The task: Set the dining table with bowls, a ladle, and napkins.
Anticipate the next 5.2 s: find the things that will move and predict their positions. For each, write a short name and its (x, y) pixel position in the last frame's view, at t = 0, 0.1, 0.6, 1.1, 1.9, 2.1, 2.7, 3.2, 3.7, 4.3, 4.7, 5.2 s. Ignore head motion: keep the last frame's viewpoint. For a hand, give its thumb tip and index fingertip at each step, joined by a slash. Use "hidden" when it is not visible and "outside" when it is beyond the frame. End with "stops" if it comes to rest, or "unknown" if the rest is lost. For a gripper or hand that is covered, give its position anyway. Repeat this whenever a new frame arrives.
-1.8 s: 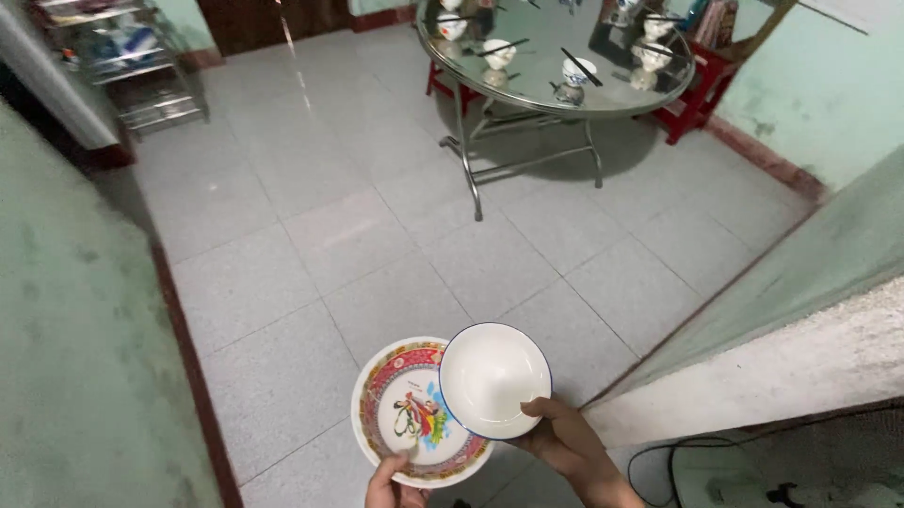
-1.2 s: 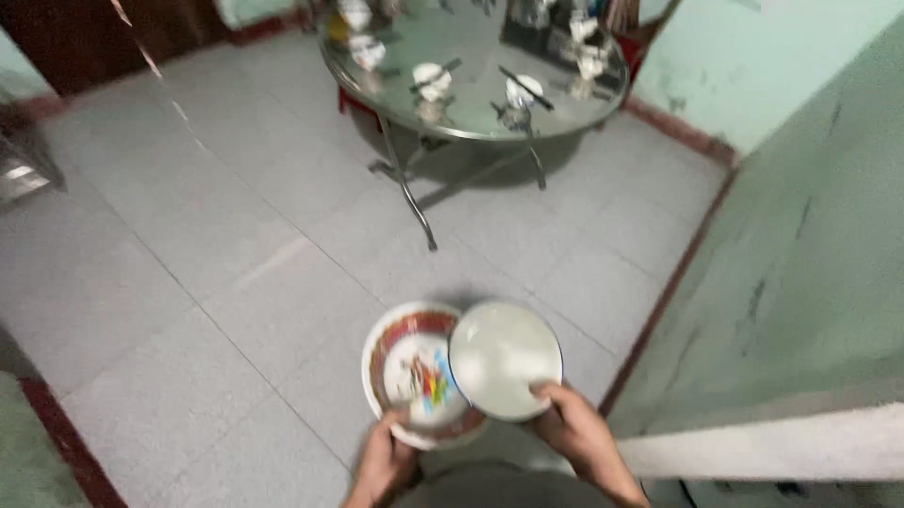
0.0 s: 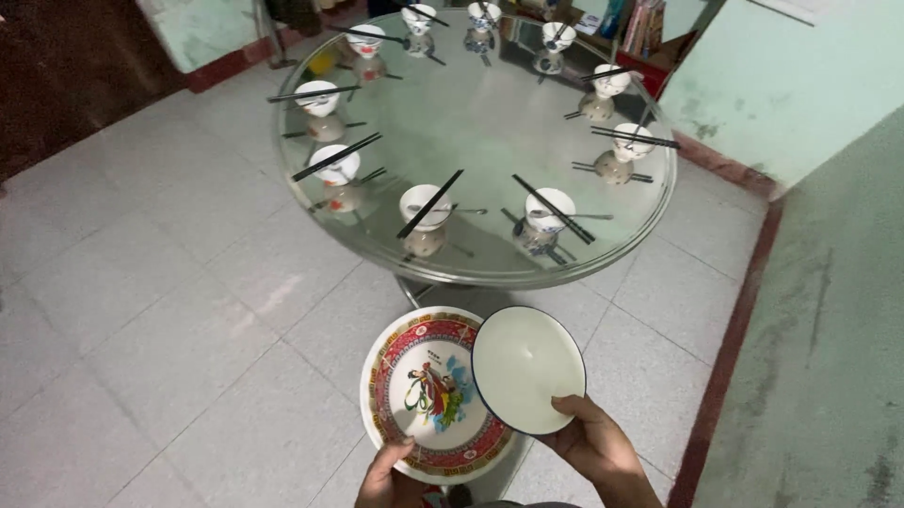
large red patterned bowl: (436, 394) (440, 376) (476, 187) (471, 82) (463, 87) stops
white bowl with blue rim: (528, 371) (534, 354) (563, 182) (554, 88) (543, 115) (547, 115) (550, 124) (551, 119) (547, 109) stops
left hand: (407, 449)/(419, 425) (413, 436)/(422, 422) (441, 213)/(448, 205) (454, 90)/(441, 108) (448, 103)/(444, 111) (446, 108)/(443, 117) (446, 111)/(436, 121) (442, 104)/(426, 111) (434, 88)/(416, 88) (489, 118)/(487, 103) (516, 146)/(520, 131) (546, 177)/(551, 185)
right hand: (562, 407)/(548, 390) (566, 390)/(553, 375) (585, 217)/(578, 221) (573, 119)/(571, 126) (555, 133)/(561, 142) (557, 133)/(562, 144) (558, 144)/(561, 153) (561, 138)/(563, 147) (573, 130)/(574, 137) (543, 120)/(538, 117) (512, 154)/(503, 158) (537, 227)/(529, 227)

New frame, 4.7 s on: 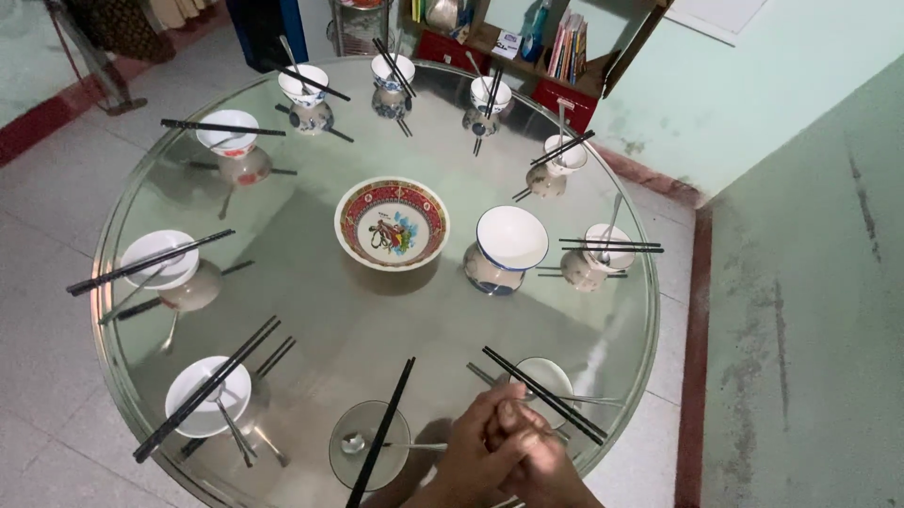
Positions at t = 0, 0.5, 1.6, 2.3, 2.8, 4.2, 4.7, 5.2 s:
left hand: (525, 442)/(520, 395) (576, 475)/(582, 480) unknown
right hand: (509, 418)/(496, 428) (550, 481)/(536, 473) unknown

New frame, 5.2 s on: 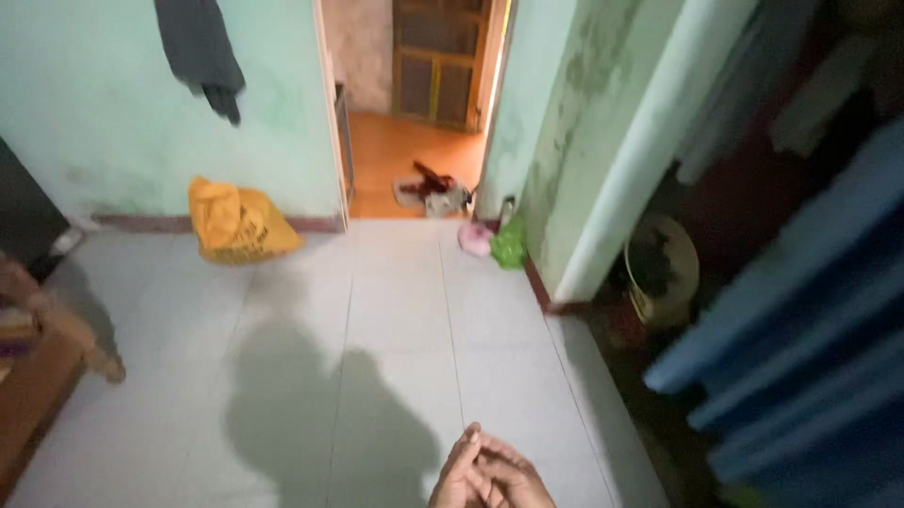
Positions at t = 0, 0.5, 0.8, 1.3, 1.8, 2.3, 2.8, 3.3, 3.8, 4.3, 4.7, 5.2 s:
left hand: (474, 443)/(485, 425) (433, 304)/(445, 314) (449, 231)/(461, 234) (479, 173)/(478, 185) (465, 140)/(468, 144) (458, 119)/(462, 123) (453, 79)/(457, 82) (421, 55)/(426, 58) (400, 54)/(406, 57) (414, 34)/(418, 37) (433, 40)/(435, 43) (446, 34)/(447, 37)
right hand: (487, 467)/(479, 442) (437, 331)/(435, 323) (454, 242)/(452, 243) (472, 194)/(474, 190) (462, 149)/(457, 149) (458, 128)/(456, 128) (454, 81)/(453, 80) (422, 57)/(421, 57) (402, 52)/(402, 52) (415, 31)/(414, 31) (431, 43)/(431, 42) (442, 34)/(443, 33)

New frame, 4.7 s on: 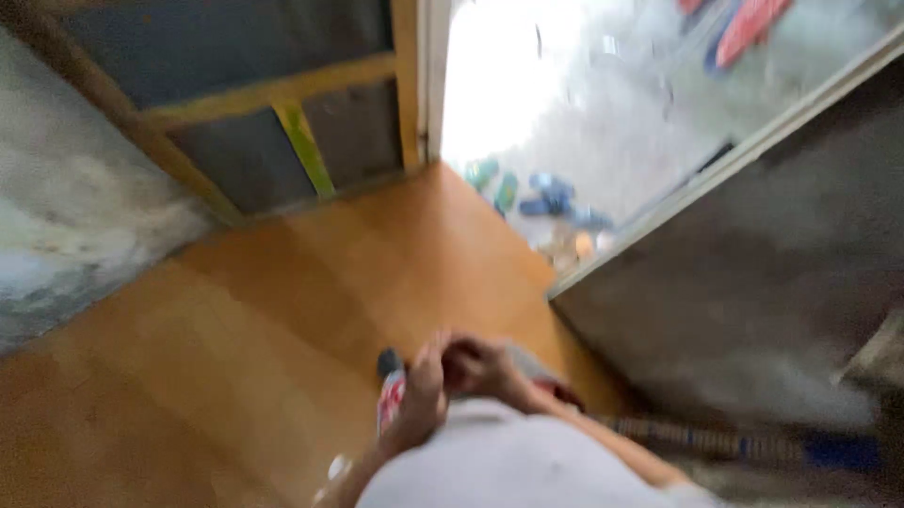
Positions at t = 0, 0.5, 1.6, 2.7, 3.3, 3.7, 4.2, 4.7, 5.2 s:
left hand: (443, 330)/(456, 332) (422, 206)/(431, 216) (581, 63)/(577, 69) outside outside (599, 7)/(598, 12) (516, 6)/(513, 6) (517, 14)/(513, 20) (542, 33)/(543, 29)
right hand: (449, 356)/(444, 348) (415, 225)/(412, 216) (617, 45)/(619, 46) outside (655, 45)/(657, 46) outside outside (517, 9)/(516, 13) (532, 42)/(532, 47)

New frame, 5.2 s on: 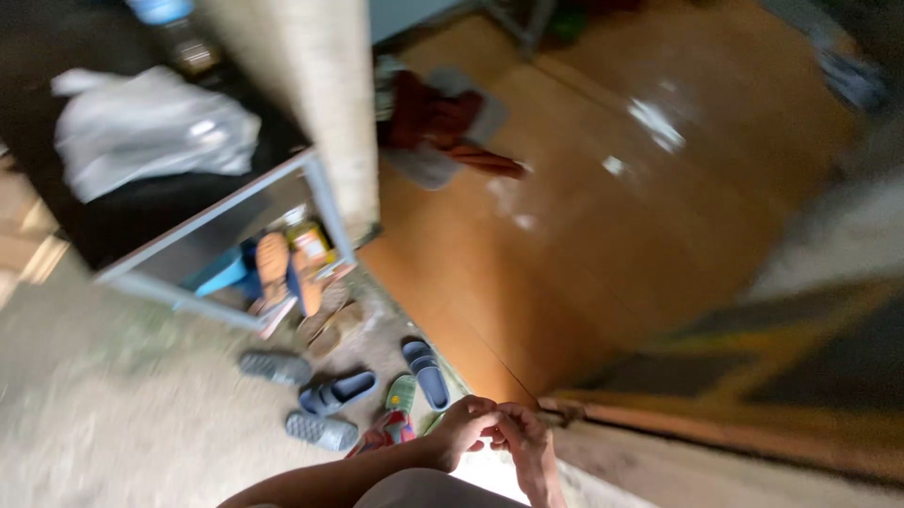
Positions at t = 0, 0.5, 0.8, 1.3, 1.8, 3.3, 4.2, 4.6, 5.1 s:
left hand: (495, 417)/(496, 423) (436, 319)/(441, 315) (451, 337)/(455, 336) (436, 396)/(439, 393) outside outside outside (13, 90)/(28, 93) (135, 102)/(158, 96)
right hand: (498, 419)/(494, 415) (447, 324)/(441, 318) (459, 342)/(454, 340) (446, 387)/(442, 382) outside outside (19, 217)/(43, 219) (51, 146)/(60, 148) (104, 53)/(102, 28)

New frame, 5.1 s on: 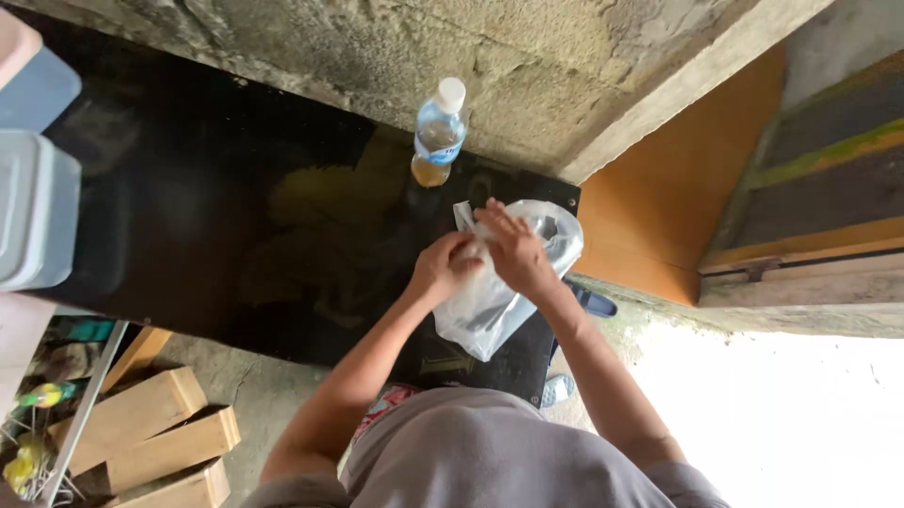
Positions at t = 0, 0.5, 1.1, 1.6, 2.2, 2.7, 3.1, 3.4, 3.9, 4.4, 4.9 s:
translucent plastic bag: (504, 282) (504, 288) (498, 269) (498, 270) (502, 267) (489, 281) (483, 290) (488, 295) (490, 287) stops
left hand: (476, 260)/(470, 239) (467, 253)/(472, 252) (445, 252)/(445, 227) (467, 292)/(469, 288) (490, 343)/(493, 340) (475, 296)/(464, 253) (441, 284)/(454, 250) (472, 302)/(470, 275) (467, 293)/(469, 275) (449, 285)/(447, 275) (478, 296)/(482, 255)
right hand: (487, 239)/(478, 216) (505, 268)/(504, 268) (567, 301)/(566, 305) (569, 306)/(575, 309) (504, 312)/(495, 307) (524, 274)/(513, 271) (489, 289)/(483, 266) (525, 287)/(521, 265) (482, 283)/(491, 272) (530, 268)/(538, 257) (509, 301)/(514, 284)

